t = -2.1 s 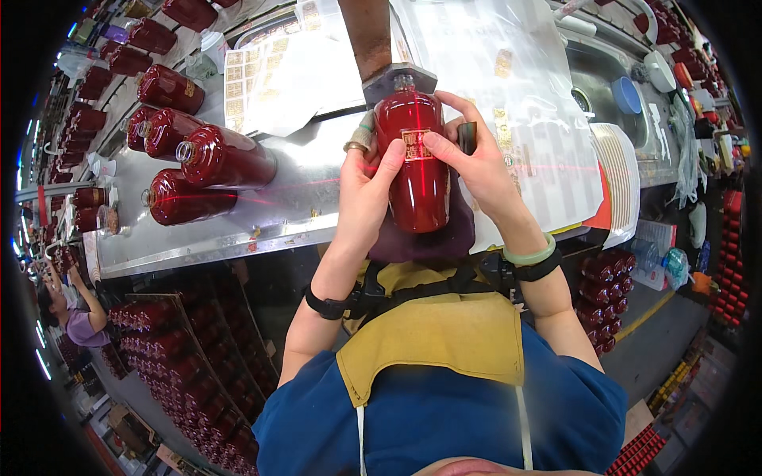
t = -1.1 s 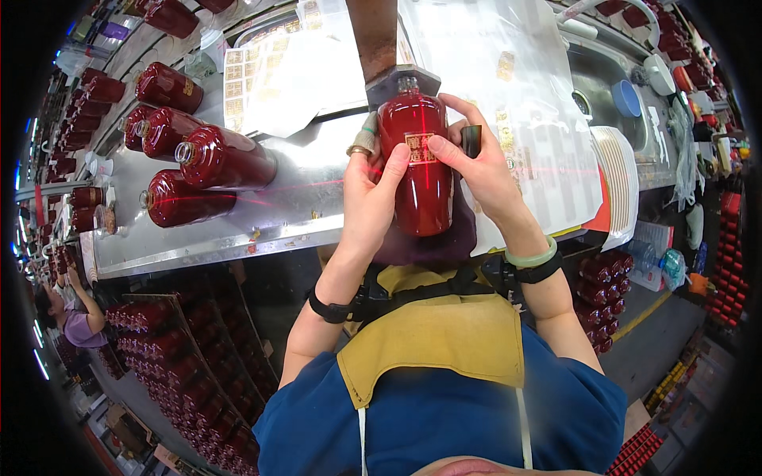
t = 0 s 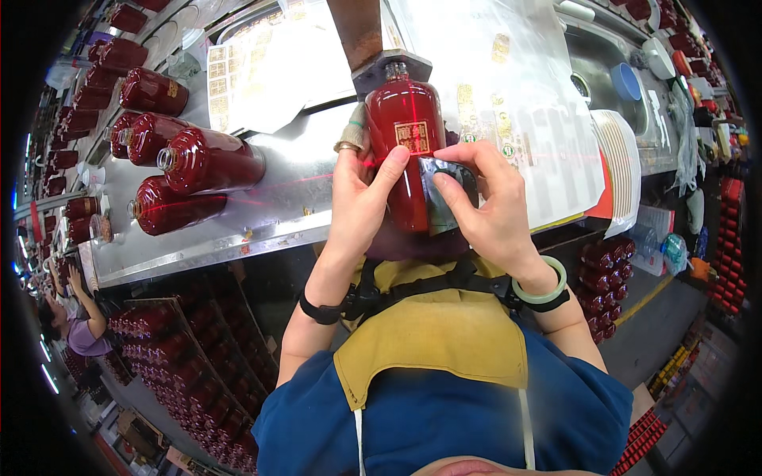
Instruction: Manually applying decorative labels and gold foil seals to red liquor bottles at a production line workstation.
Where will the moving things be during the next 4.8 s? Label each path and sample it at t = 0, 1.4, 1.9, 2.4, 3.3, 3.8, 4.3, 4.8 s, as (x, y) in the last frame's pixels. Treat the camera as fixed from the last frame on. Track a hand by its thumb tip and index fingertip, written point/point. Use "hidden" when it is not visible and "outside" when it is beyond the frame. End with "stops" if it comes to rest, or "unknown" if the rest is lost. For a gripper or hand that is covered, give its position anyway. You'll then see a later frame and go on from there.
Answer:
dark green scraper card: (448, 194) (462, 135) (461, 134) (461, 135) (463, 136) (464, 134) (460, 120) (396, 198)
left hand: (405, 147)/(383, 110) (391, 137)/(377, 106) (394, 129)/(377, 105) (392, 128)/(377, 106) (390, 130)/(379, 108) (383, 133)/(374, 110) (414, 144)/(377, 111) (431, 248)/(337, 140)
right hand: (441, 179)/(443, 159) (416, 145)/(438, 130) (417, 142)/(438, 131) (416, 143)/(437, 130) (419, 145)/(439, 129) (427, 137)/(442, 128) (459, 97)/(449, 72) (425, 209)/(403, 193)

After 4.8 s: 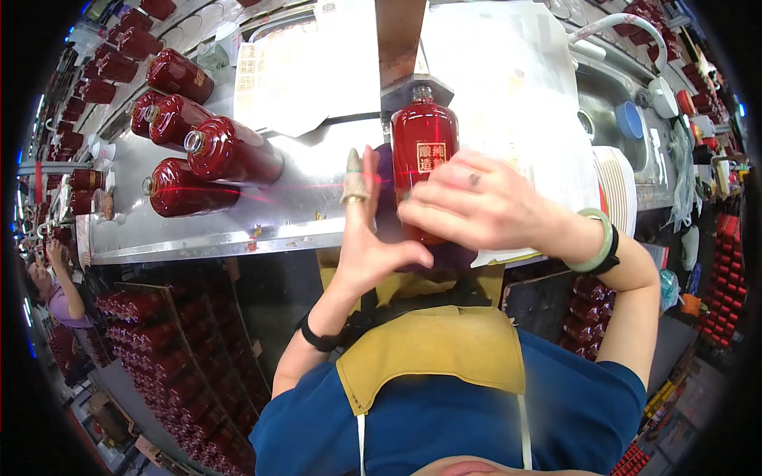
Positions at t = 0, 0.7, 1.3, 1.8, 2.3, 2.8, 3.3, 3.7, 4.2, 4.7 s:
dark green scraper card: (411, 209) (418, 178) hidden hidden hidden (595, 204) (529, 237) (479, 251) (486, 244) (485, 244)
thin gold foil strip: hidden hidden hidden hidden hidden (568, 168) (483, 218) (429, 238) stops
left hand: (437, 260)/(358, 151) (429, 232)/(373, 165) (426, 242)/(398, 163) (416, 238)/(378, 170) (428, 234)/(385, 165) (431, 232)/(392, 173) (423, 233)/(400, 181) (409, 246)/(389, 191) (413, 232)/(388, 183) (414, 233)/(388, 185)
right hand: (436, 222)/(419, 206) (446, 188)/(428, 182) (462, 201)/(450, 190) (605, 153)/(615, 165) (620, 154)/(620, 161) (575, 189)/(572, 181) (494, 225)/(498, 223) (444, 243)/(451, 240) (448, 232)/(460, 232) (448, 233)/(458, 232)

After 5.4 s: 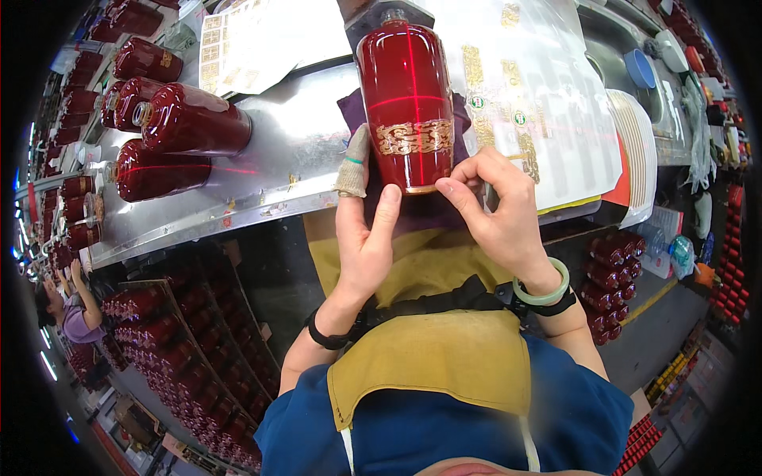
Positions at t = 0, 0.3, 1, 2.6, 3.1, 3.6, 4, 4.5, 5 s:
dark green scraper card: (488, 196) (487, 195) (490, 196) (510, 189) (505, 186) (510, 185) (514, 188) (506, 188) (503, 184)
thin gold foil strip: (420, 189) (422, 189) (426, 189) (436, 192) (441, 185) (435, 188) (437, 188) (433, 189) (441, 186)
left hand: (392, 187)/(360, 134) (403, 206)/(387, 177) (402, 185)/(366, 135) (394, 195)/(396, 193) (402, 188)/(407, 182) (392, 190)/(391, 178) (392, 189)/(389, 172) (407, 187)/(400, 181) (402, 188)/(406, 180)
right hand: (441, 183)/(457, 186) (441, 183)/(458, 186) (443, 184)/(458, 185) (465, 190)/(478, 190) (460, 185)/(471, 184) (465, 185)/(476, 183) (468, 187)/(481, 185) (464, 185)/(473, 181) (462, 182)/(473, 180)

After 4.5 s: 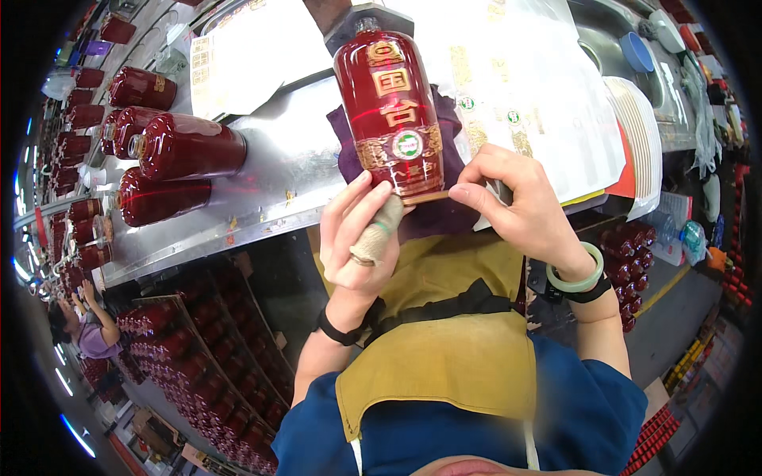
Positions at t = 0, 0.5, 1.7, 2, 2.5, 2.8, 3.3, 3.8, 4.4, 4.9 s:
left hand: (400, 197)/(391, 192) (394, 199)/(396, 192) (389, 199)/(376, 186) (388, 200)/(389, 186) (390, 196)/(375, 181) (399, 199)/(402, 188) (389, 199)/(384, 182) (403, 191)/(400, 180) (409, 199)/(415, 184) (387, 202)/(389, 186)

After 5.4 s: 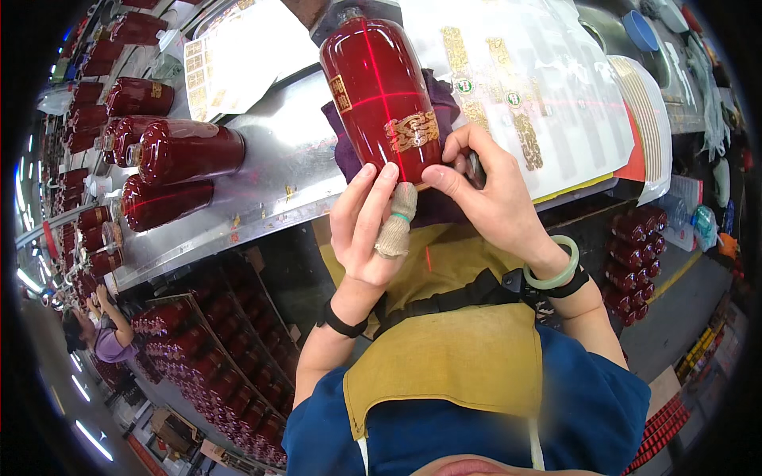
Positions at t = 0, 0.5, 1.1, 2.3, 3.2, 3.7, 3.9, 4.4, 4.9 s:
dark green scraper card: (475, 170) (465, 172) (464, 176) (440, 211) (452, 197) (452, 199) (447, 194) (466, 185) (466, 175)
thin gold foil strip: (419, 186) (410, 186) (413, 188) hidden hidden hidden (395, 188) (406, 185) (408, 184)
left hand: (397, 190)/(400, 179) (396, 189)/(395, 181) (397, 191)/(390, 180) (402, 175)/(401, 140) (403, 183)/(408, 150) (415, 176)/(425, 150) (377, 184)/(362, 158) (387, 182)/(356, 146) (388, 187)/(345, 151)
right hand: (427, 172)/(446, 165) (419, 176)/(445, 168) (415, 179)/(443, 171) (432, 184)/(432, 173) (453, 166)/(453, 159) (447, 165)/(447, 158) (447, 163)/(448, 157) (469, 156)/(472, 152) (464, 147)/(470, 145)

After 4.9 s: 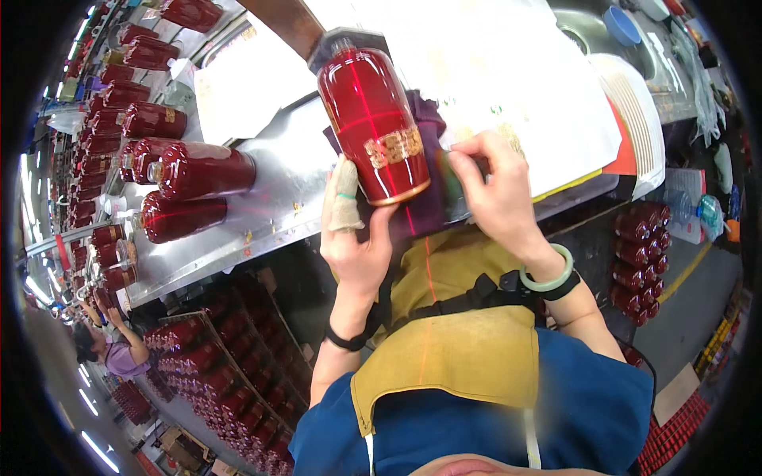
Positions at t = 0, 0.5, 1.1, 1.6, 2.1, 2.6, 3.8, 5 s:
red liquor bottle: (373, 124) (361, 152) (615, 263) (598, 318) (614, 310) hidden hidden hidden
red liquor bottle: (204, 170) (204, 170) (204, 170) (204, 170) (204, 170) (204, 170) (393, 143) (378, 133)
dark green scraper card: (457, 183) (460, 112) hidden hidden hidden hidden hidden hidden
thin gold foil strip: (404, 195) (380, 212) hidden hidden hidden hidden hidden hidden
left hand: (386, 199)/(345, 167) (305, 105)/(330, 97) (553, 301)/(576, 144) (495, 132)/(498, 101) (501, 142)/(498, 113) (418, 188)/(420, 156) (349, 93)/(375, 93) (409, 146)/(336, 93)
right hand: (454, 157)/(459, 155) (431, 107)/(432, 99) (626, 253)/(625, 244) (601, 326)/(601, 325) (621, 319)/(618, 322) (654, 244)/(655, 236) (400, 224)/(415, 94) (567, 18)/(563, 13)

